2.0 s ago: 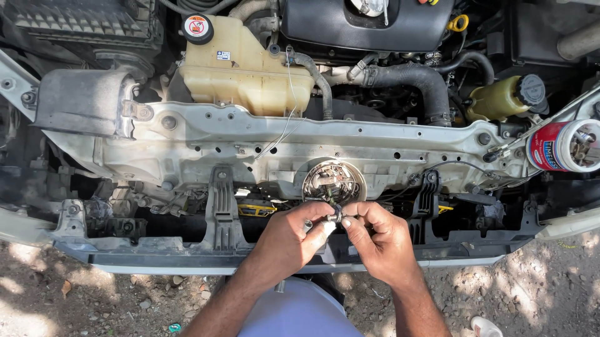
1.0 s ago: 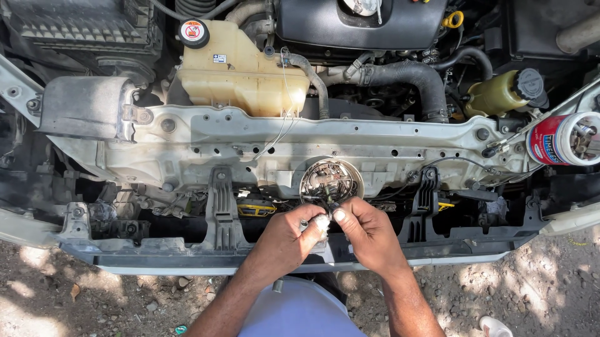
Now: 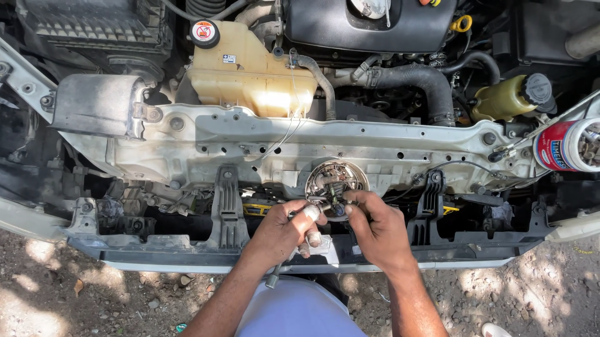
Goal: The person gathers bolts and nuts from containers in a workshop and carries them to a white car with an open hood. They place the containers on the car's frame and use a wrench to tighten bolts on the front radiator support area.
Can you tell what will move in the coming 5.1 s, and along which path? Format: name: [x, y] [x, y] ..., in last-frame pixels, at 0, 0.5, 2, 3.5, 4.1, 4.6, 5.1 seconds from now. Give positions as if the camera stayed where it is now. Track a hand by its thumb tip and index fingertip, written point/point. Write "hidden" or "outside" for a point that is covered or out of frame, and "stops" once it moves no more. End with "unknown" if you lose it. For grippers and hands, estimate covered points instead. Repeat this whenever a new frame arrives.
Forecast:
round white tub of bolts: [337, 186] [337, 186] [336, 190] outside outside stops
small metal socket wrench: [284, 259] [278, 273] [276, 253] [203, 250] [209, 241] [208, 240] [209, 235]
small bolt with washer: [317, 202] [333, 219] hidden hidden hidden hidden [237, 214]
left hand: [314, 210]/[324, 221] [320, 222]/[327, 225] [309, 225]/[310, 215] [223, 242]/[226, 239] [229, 237]/[233, 228] [233, 233]/[232, 219] [241, 228]/[237, 210]
right hand: [349, 209]/[347, 197] [328, 228]/[327, 211] [357, 188]/[367, 176] [345, 6]/[345, 7] outside outside [263, 187]/[255, 185]

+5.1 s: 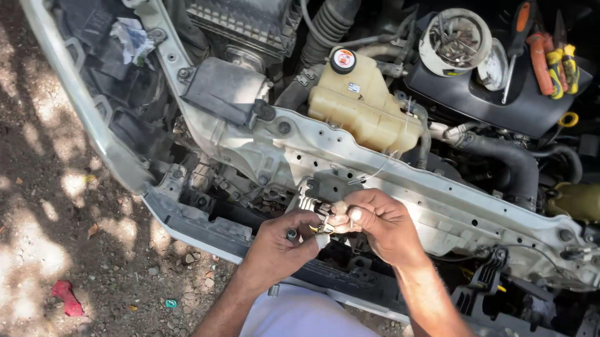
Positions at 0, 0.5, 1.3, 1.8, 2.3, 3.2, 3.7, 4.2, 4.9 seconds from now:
small metal socket wrench: [290, 238] [318, 242] [313, 243] [287, 279] [294, 277] [271, 279] [258, 271] [249, 273] [258, 246]
long brass-coloured bolt: hidden hidden hidden hidden hidden hidden [382, 95] [378, 103] [383, 123]
small bolt with washer: [322, 227] [340, 233] [345, 238] hidden hidden hidden hidden hidden hidden
left hand: [322, 241]/[321, 224] [335, 239]/[337, 226] [336, 247]/[337, 239] [329, 254]/[331, 250] [332, 253]/[330, 251] [299, 249]/[302, 242] [285, 241]/[287, 235] [275, 246]/[278, 239] [284, 244]/[287, 237]
right hand: [355, 212]/[345, 206] [361, 227]/[340, 226] [347, 245]/[342, 237] [339, 260]/[335, 250] [358, 250]/[353, 229] [465, 66]/[473, 52] [383, 99]/[381, 85] [377, 106]/[376, 94] [380, 128]/[381, 116]

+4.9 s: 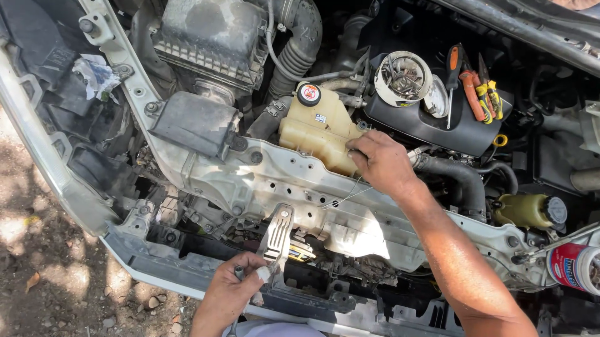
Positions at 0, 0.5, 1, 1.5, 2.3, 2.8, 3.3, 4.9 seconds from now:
small metal socket wrench: [237, 281] [235, 309] [254, 312] [215, 330] [241, 294] [346, 317] [373, 280] hidden
small bolt with washer: hidden hidden [287, 266] [256, 280] hidden hidden hidden hidden
left hand: [264, 276]/[267, 268] [264, 273]/[268, 265] [284, 271]/[284, 267] [237, 280]/[245, 281] [236, 269]/[259, 265] [335, 313]/[339, 286] [357, 302]/[355, 266] [245, 276]/[247, 256]
right hand: [350, 156]/[350, 145] [352, 155]/[352, 139] [291, 282]/[286, 260] [265, 281]/[262, 278] [228, 324]/[229, 313] [344, 322]/outside [372, 302]/[383, 313] [381, 4]/outside

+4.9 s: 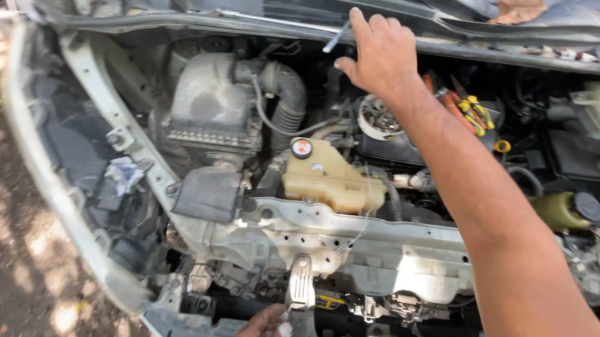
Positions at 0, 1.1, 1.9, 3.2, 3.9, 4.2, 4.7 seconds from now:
long T-handle socket wrench: [339, 36] [486, 321] [424, 323] [409, 319] [392, 312] [370, 318] [375, 327]
left hand: [280, 327]/[279, 306] [345, 330]/[344, 309] outside/[372, 333] outside/[389, 321] outside outside outside/[382, 321]
right hand: [342, 62]/[357, 15] [518, 320]/[529, 305] outside/[462, 336] [417, 325]/[435, 327] [398, 319]/[408, 318] [391, 330]/[397, 326] [382, 325]/[386, 322]

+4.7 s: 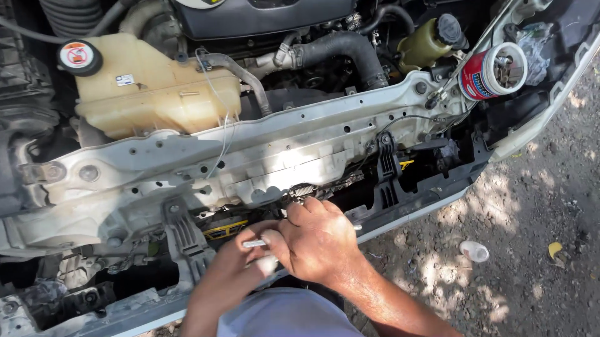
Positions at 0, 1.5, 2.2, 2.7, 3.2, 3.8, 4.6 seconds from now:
long T-handle socket wrench: [267, 242] [305, 236] [288, 210] [311, 235] [321, 236] [317, 223] [299, 228]
left hand: [272, 259]/[279, 228] [318, 234]/[312, 229] [323, 233]/[318, 225] [308, 242]/[306, 236] [306, 236]/[305, 230] [298, 236]/[297, 231] [292, 233]/[293, 229]
right hand: [266, 241]/[275, 233] [280, 218]/[290, 230] [276, 237]/[282, 204] [317, 291]/[317, 276] [290, 215]/[292, 209] [333, 258]/[353, 246] [343, 249]/[362, 245]

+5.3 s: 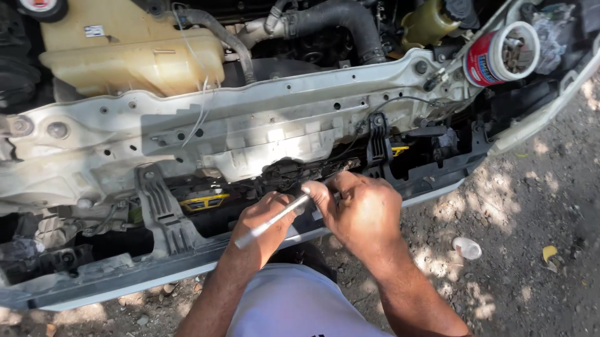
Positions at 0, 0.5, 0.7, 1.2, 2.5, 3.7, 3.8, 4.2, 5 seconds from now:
long T-handle socket wrench: [293, 206] [315, 194] [302, 207] [301, 211] [298, 203] [309, 206] [311, 201] [301, 212] [302, 209]
left hand: [289, 216]/[292, 206] [304, 224]/[305, 214] [300, 209]/[298, 205] [286, 212]/[286, 215] [298, 204]/[289, 205] [298, 222]/[294, 217] [295, 214]/[292, 212] [290, 209]/[290, 206] [286, 225]/[286, 200]
right hand: [304, 187]/[339, 200] [279, 260]/[302, 239] [295, 260]/[305, 244] [280, 173]/[284, 168] [324, 243]/[308, 241] [304, 268]/[287, 260] [330, 261]/[298, 255] [330, 185]/[332, 183] [306, 239]/[266, 212]

